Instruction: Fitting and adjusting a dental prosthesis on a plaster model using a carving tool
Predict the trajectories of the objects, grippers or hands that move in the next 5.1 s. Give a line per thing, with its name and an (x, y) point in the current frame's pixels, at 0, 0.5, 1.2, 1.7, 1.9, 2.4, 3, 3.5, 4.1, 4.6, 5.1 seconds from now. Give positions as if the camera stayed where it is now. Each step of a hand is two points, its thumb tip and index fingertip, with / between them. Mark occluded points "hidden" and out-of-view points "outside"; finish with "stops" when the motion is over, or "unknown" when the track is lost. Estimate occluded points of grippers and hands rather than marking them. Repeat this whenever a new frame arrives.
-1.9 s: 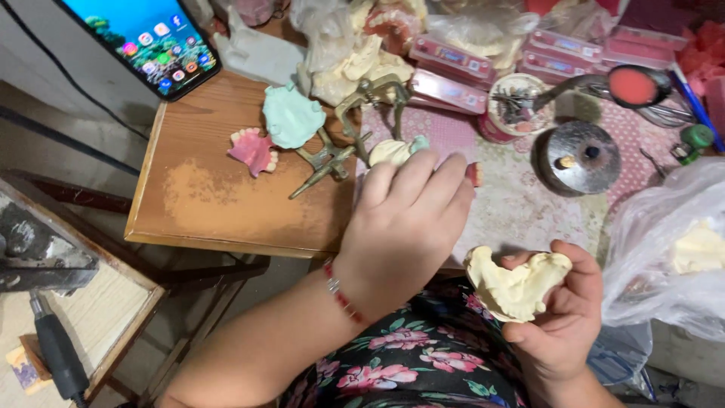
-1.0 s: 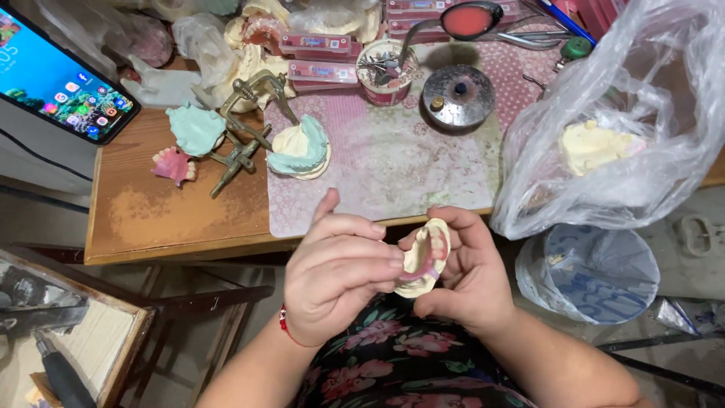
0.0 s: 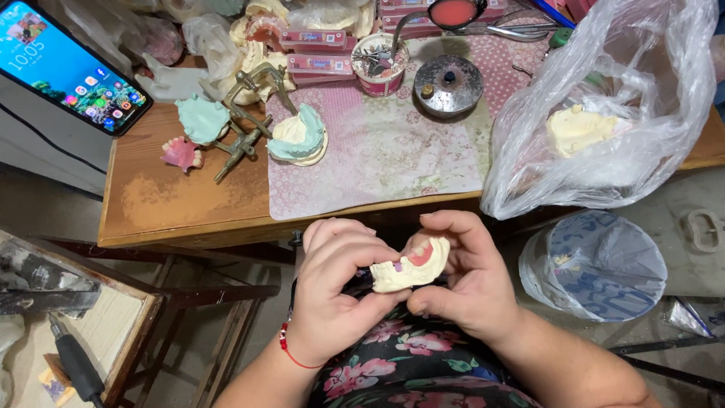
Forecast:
cream horseshoe-shaped plaster jaw model: (412, 269) (419, 281) (422, 280) (419, 278) (418, 275) (417, 271) (418, 276) (413, 271) (417, 262) (417, 254) (412, 260)
pink curved lower partial denture: (410, 258) (418, 269) (418, 266) (419, 264) (419, 261) (417, 256) (421, 262) (415, 270) (421, 272) (426, 261) (406, 263)
left hand: (410, 289)/(397, 259) (410, 309)/(399, 269) (417, 308)/(401, 271) (419, 306)/(399, 272) (418, 303)/(402, 270) (417, 295)/(399, 265) (423, 303)/(404, 267) (385, 292)/(402, 274) (404, 286)/(368, 241) (405, 284)/(381, 263) (405, 298)/(404, 293)
right hand: (416, 305)/(429, 226) (428, 313)/(424, 259) (437, 311)/(427, 258) (439, 303)/(426, 254) (438, 299)/(427, 253) (437, 291)/(422, 245) (440, 295)/(423, 257) (430, 294)/(419, 214) (430, 301)/(438, 202) (430, 286)/(417, 199) (430, 288)/(402, 213)

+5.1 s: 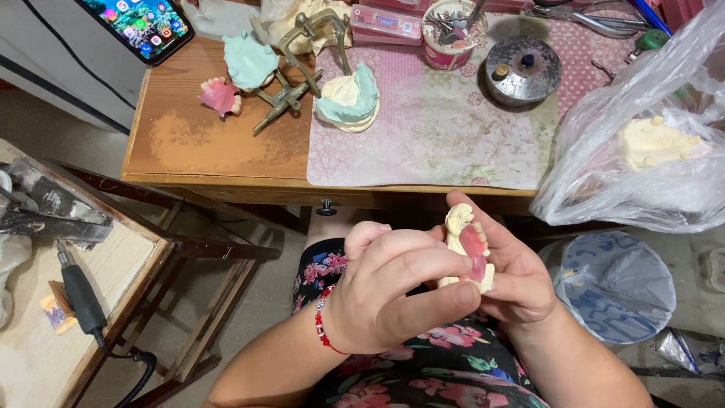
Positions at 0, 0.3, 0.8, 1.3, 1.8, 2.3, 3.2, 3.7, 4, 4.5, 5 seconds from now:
cream horseshoe-shaped plaster jaw model: (464, 252) (469, 254) (476, 261) (468, 265) (463, 251) (437, 240) (446, 136) (447, 130) stops
pink curved lower partial denture: (475, 255) (480, 260) (481, 248) (471, 251) (469, 241) (430, 242) (354, 97) (361, 87) (363, 89) (328, 52) (348, 163)
brass articulator frame with teal and cream lower cast: (348, 100) (348, 100) (348, 100) (348, 100) (348, 100) (348, 100) (348, 100) (348, 100) (348, 100) (332, 77) (354, 184)
left hand: (461, 291)/(474, 288) (458, 283)/(461, 258) (461, 274)/(458, 252) (457, 283)/(448, 253) (455, 265)/(452, 245) (398, 246)/(408, 242) (335, 112)/(334, 101) (362, 122)/(353, 103) (364, 130)/(351, 105) (330, 97)/(321, 78) (306, 198)/(325, 177)
right hand: (480, 284)/(457, 200) (485, 295)/(484, 208) (460, 294)/(491, 225) (459, 297)/(476, 244) (453, 295)/(481, 201) (442, 282)/(438, 185) (447, 168)/(489, 98) (422, 171)/(443, 124) (419, 178)/(433, 138) (409, 180)/(418, 142) (379, 236)/(414, 120)

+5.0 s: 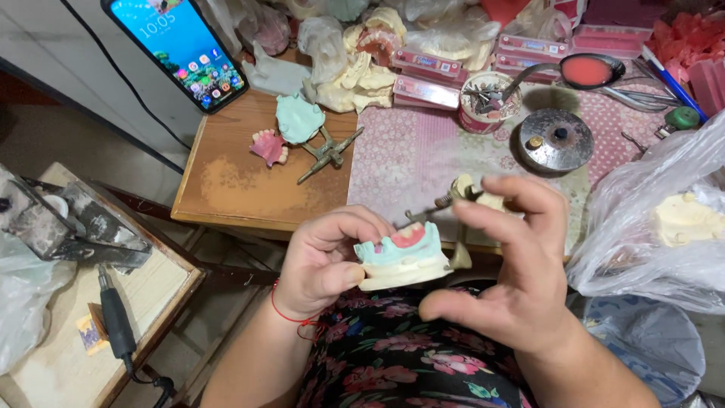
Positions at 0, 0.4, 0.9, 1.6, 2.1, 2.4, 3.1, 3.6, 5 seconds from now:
pink curved lower partial denture: (400, 238) (420, 264) (428, 260) (442, 268) (442, 270) (453, 271) (464, 264) (459, 266) (451, 288)
brass articulator frame with teal and cream lower cast: (402, 255) (422, 284) (429, 278) (435, 284) (439, 285) (446, 288) (457, 284) (454, 287) (451, 305)
left hand: (362, 270)/(376, 246) (380, 290)/(398, 269) (391, 291)/(407, 267) (452, 339)/(429, 240) (454, 317)/(420, 268) (451, 313)/(423, 268) (445, 326)/(432, 264) (440, 325)/(431, 270) (444, 303)/(432, 266)
right hand: (426, 309)/(465, 205) (429, 329)/(432, 249) (436, 321)/(456, 231) (459, 320)/(456, 211) (466, 316)/(456, 214) (468, 315)/(480, 208) (449, 330)/(489, 236) (447, 336)/(467, 257) (440, 336)/(467, 277)

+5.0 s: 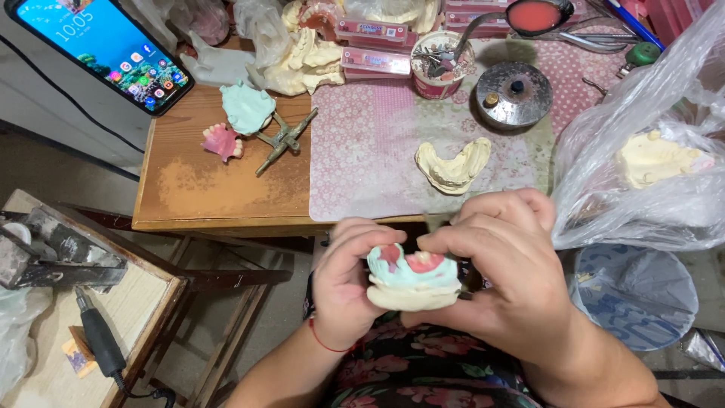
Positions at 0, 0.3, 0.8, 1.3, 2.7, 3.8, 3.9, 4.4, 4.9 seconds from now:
cream horseshoe-shaped plaster jaw model: (452, 168) (452, 168) (452, 168) (452, 168) (452, 168) (458, 189) (448, 199) (448, 199) (433, 249)
pink curved lower partial denture: (412, 261) (407, 277) (411, 267) (415, 267) (354, 188) (357, 217) (363, 224) (377, 238) (428, 250)
brass articulator frame with teal and cream lower cast: (412, 278) (401, 267) (392, 243) (399, 239) (346, 179) stops
left hand: (409, 276)/(395, 241) (367, 280)/(370, 256) (356, 293)/(375, 272) (365, 276)/(378, 263) (326, 206)/(336, 189) (331, 247)/(339, 229) (335, 255)/(344, 237) (351, 267)/(358, 251) (392, 279)/(404, 256)
right hand: (403, 310)/(426, 247) (419, 270)/(426, 244) (410, 308)/(426, 207) (411, 281)/(433, 211) (341, 215)/(364, 146) (441, 239)/(491, 159) (450, 246)/(489, 154) (433, 251)/(457, 143) (419, 276)/(448, 191)

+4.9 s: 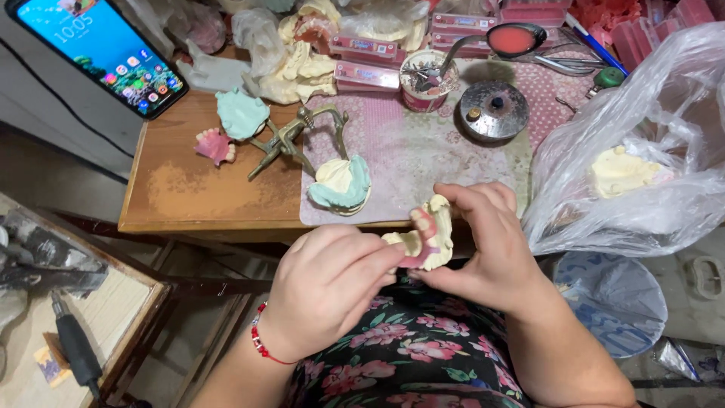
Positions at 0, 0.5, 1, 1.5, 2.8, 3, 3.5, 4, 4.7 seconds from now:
cream horseshoe-shaped plaster jaw model: (428, 240) (455, 293) (473, 342) (461, 406) (475, 372) (474, 381) (476, 386) (453, 328) (448, 333)
pink curved lower partial denture: (423, 243) (458, 298) (475, 332) (448, 340) (460, 317) (457, 328) (458, 332) (462, 326) (400, 317)
left hand: (389, 270)/(400, 249) (417, 313)/(431, 290) (444, 345)/(447, 332) (417, 382)/(423, 338) (436, 364)/(430, 309) (436, 365)/(433, 321) (433, 364)/(432, 324) (429, 343)/(443, 333) (378, 381)/(386, 337)
right hand: (412, 273)/(439, 191) (429, 339)/(463, 230) (445, 388)/(477, 256) (450, 396)/(474, 289) (472, 372)/(460, 306) (471, 377)/(470, 305) (475, 375)/(471, 305) (442, 361)/(462, 244) (448, 363)/(462, 254)

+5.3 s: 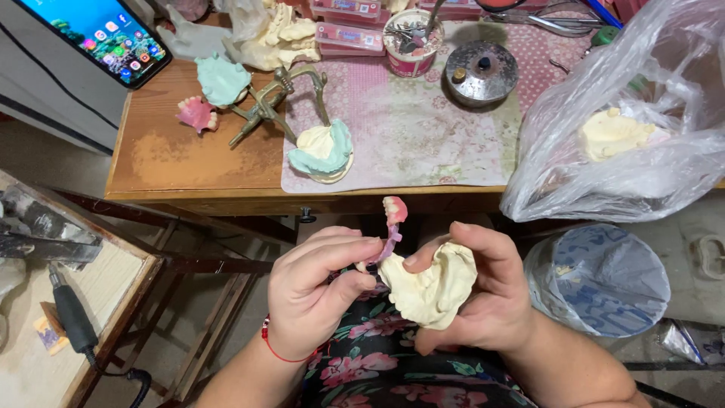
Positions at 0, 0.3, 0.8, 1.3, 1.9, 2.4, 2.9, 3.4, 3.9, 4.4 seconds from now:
cream horseshoe-shaped plaster jaw model: (431, 286) (430, 289) (427, 283) (427, 279) (422, 279) (430, 268) (687, 117) (631, 129) (622, 136) (622, 136)
pink curved lower partial denture: (391, 232) (400, 230) (387, 227) (375, 264) (369, 245) (396, 199) (421, 126) (445, 111) hidden hidden
clear plastic bag: (618, 122) (618, 122) (618, 122) (618, 122) (618, 122) (618, 122) (618, 122) (618, 122) (617, 141) (611, 168)
left hand: (369, 280)/(373, 247) (377, 274)/(380, 243) (367, 275)/(373, 240) (352, 323)/(360, 284) (351, 299)/(356, 263) (383, 244)/(383, 216) (420, 150)/(409, 152) (616, 137)/(666, 101) (628, 106)/(633, 85) (564, 131)/(545, 125)
right hand: (428, 350)/(458, 232) (421, 351)/(460, 238) (424, 343)/(459, 231) (426, 316)/(452, 221) (427, 329)/(455, 221) (441, 322)/(472, 220) (652, 136)/outside (647, 175)/(690, 114) outside outside

